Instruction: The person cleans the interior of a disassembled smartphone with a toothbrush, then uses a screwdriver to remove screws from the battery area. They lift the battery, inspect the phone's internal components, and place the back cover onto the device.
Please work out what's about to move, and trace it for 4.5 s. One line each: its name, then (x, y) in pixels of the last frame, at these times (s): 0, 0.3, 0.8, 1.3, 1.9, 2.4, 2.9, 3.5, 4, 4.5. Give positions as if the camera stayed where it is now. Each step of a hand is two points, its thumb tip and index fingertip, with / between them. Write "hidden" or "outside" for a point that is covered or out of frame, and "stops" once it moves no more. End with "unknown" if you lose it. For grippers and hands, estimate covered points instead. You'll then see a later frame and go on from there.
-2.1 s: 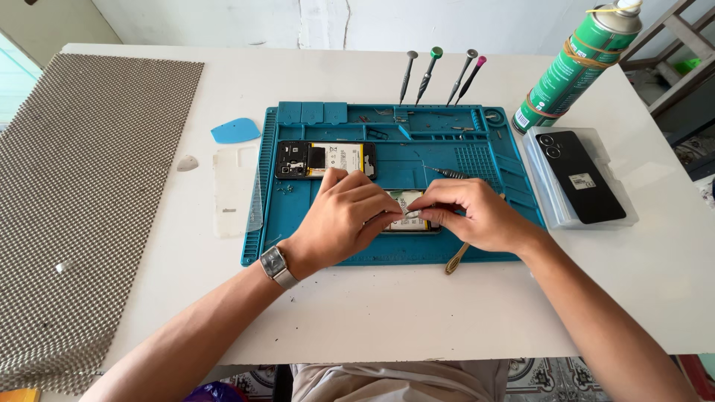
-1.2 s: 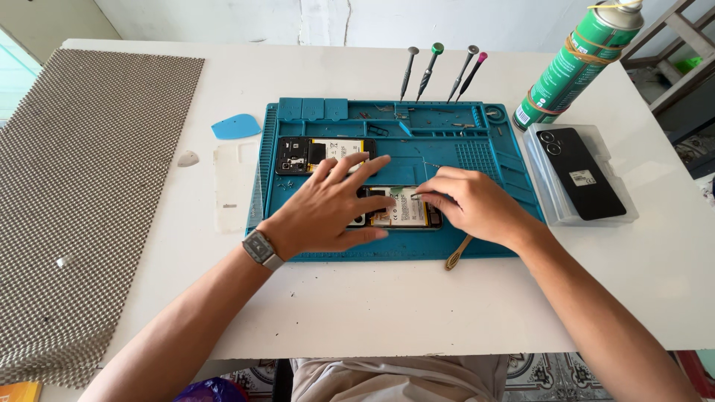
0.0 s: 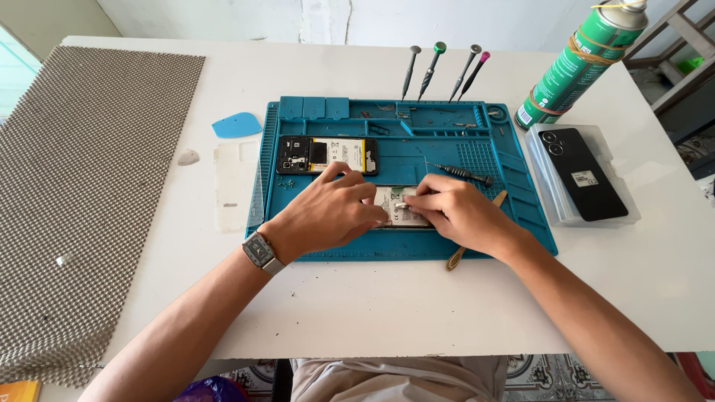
left hand: (377, 225)/(379, 219) (375, 229)/(375, 224) (379, 227)/(377, 214) (375, 224)/(369, 210) (376, 226)/(371, 208) (377, 226)/(369, 215) (376, 226)/(365, 217) stops
right hand: (416, 212)/(404, 202) (416, 204)/(407, 198) (409, 209)/(404, 202) (410, 208)/(404, 198) (402, 206)/(396, 196) (404, 212)/(393, 202) (398, 214)/(385, 206) (413, 213)/(403, 203) (419, 212)/(407, 202) (410, 209)/(400, 199)

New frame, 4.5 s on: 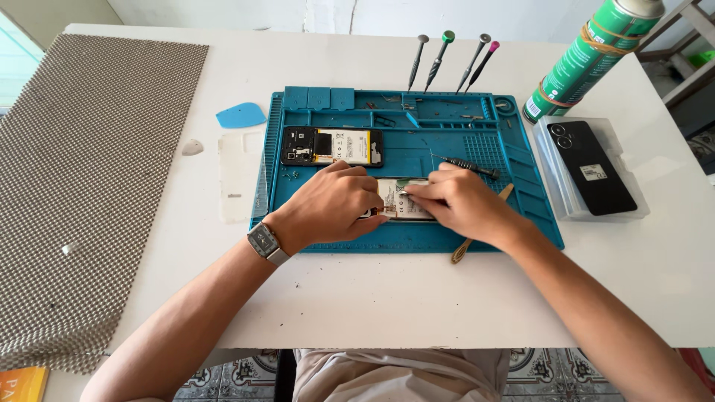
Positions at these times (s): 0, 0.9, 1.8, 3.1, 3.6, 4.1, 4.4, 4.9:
wooden toothbrush: (481, 224) (481, 224) (481, 224) (442, 197) (439, 188) (447, 181) (450, 199) (448, 191)
small metal tweezers: (417, 195) (443, 187) (466, 183) stops
left hand: (385, 220)/(370, 211) (399, 252)/(401, 209) (387, 222)/(379, 208) (389, 221)/(379, 210) (391, 220)/(378, 209) (390, 217)/(376, 208) (392, 218)/(382, 206) (388, 222)/(379, 209)
right hand: (417, 202)/(407, 191) (432, 195)/(427, 187) (482, 214)/(481, 198) (449, 197)/(458, 201) (445, 188)/(456, 192) (456, 183)/(463, 186) (461, 198)/(470, 204) (458, 191)/(470, 196)

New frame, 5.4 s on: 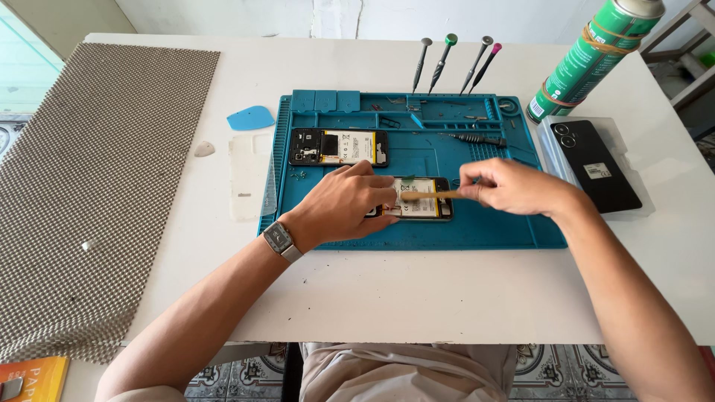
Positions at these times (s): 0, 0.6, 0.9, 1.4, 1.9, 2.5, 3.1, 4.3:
wooden toothbrush: (452, 195) (453, 193) (453, 186) (458, 201) (472, 165) (458, 161) (464, 166) (464, 166)
small metal tweezers: (469, 182) (469, 182) (469, 182) (469, 182) (469, 182) (469, 182) (459, 177) (449, 179)
right hand: (460, 196)/(470, 202) (461, 197)/(471, 203) (462, 189)/(471, 193) (464, 202)/(475, 207) (470, 170)/(487, 176) (467, 179)/(465, 163) (459, 187)/(459, 176) (445, 183)/(442, 178)

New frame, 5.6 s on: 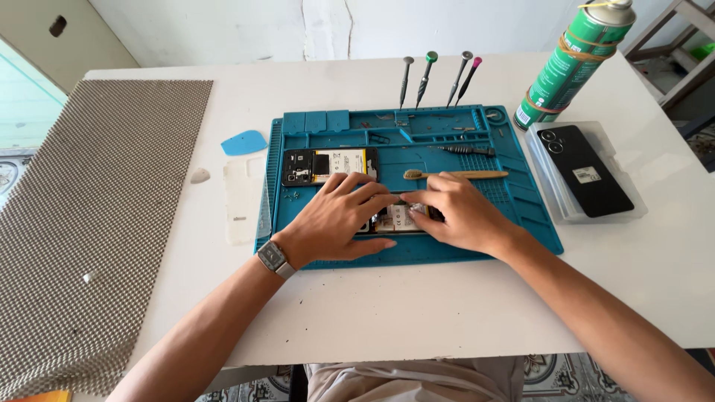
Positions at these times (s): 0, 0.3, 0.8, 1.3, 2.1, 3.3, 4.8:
wooden toothbrush: (457, 174) (450, 174) (437, 175) (458, 186) (455, 187) (461, 188) (454, 213)
small metal tweezers: (418, 205) (431, 192) (452, 168) (488, 176) (483, 178) (490, 175) (481, 193)
right hand: (411, 215)/(406, 199) (444, 189)/(434, 179) (449, 172)/(457, 180) (465, 186)/(485, 199) (460, 188)/(482, 200) (465, 189)/(494, 199) (455, 214)/(503, 212)

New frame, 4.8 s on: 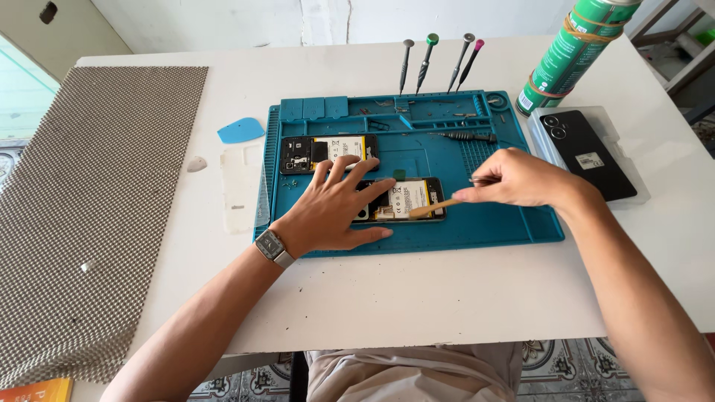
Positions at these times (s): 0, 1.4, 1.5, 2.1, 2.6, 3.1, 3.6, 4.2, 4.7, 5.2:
wooden toothbrush: (455, 202) (469, 186) (467, 184) (480, 169) (491, 177) (435, 170) stops
black precision screwdriver: (466, 136) (466, 136) (466, 136) (466, 136) (466, 136) (466, 136) (486, 131) (474, 125) (474, 130) (452, 147)
small metal tweezers: (483, 181) (494, 171) (493, 168) (498, 159) (508, 161) hidden hidden hidden hidden hidden
left hand: (387, 235)/(389, 183) (375, 227)/(362, 189) (374, 225)/(362, 187) (371, 222)/(358, 186) stops
right hand: (456, 203)/(505, 200) (471, 188)/(512, 197) (467, 187)/(507, 194) (472, 170)/(512, 186) (481, 174)/(489, 174) (496, 139)/(496, 128) (496, 121)/(504, 110) (464, 129)/(487, 103) (465, 142)/(486, 113) (448, 157)/(463, 124)

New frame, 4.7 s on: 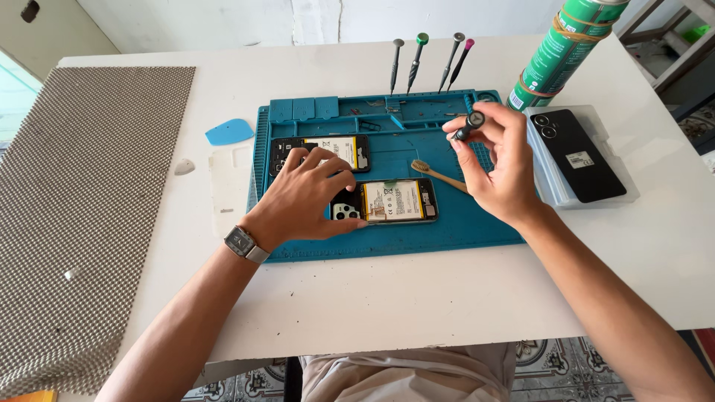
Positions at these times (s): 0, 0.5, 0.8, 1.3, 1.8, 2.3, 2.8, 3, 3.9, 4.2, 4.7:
black precision screwdriver: (466, 130) (444, 147) (437, 152) (435, 151) (436, 150) (434, 158) (436, 156) (437, 154) (429, 160) (439, 153) (431, 162)
left hand: (361, 226)/(348, 186) (361, 225)/(348, 185) (361, 225)/(348, 186) (361, 225)/(347, 186) (360, 224)/(346, 185) (360, 226)/(339, 180) (370, 241)/(364, 197) (370, 241)/(364, 197) (369, 242)/(362, 197) (370, 242)/(363, 196) (359, 227)/(357, 169)
right hand: (457, 142)/(478, 112) (441, 157)/(455, 124) (433, 161)/(448, 130) (425, 163)/(443, 134) (425, 161)/(445, 137) (435, 166)/(447, 142) (435, 158)/(449, 142) (427, 158)/(447, 143) (434, 167)/(441, 146) (429, 149)/(453, 144) (434, 163)/(443, 145)

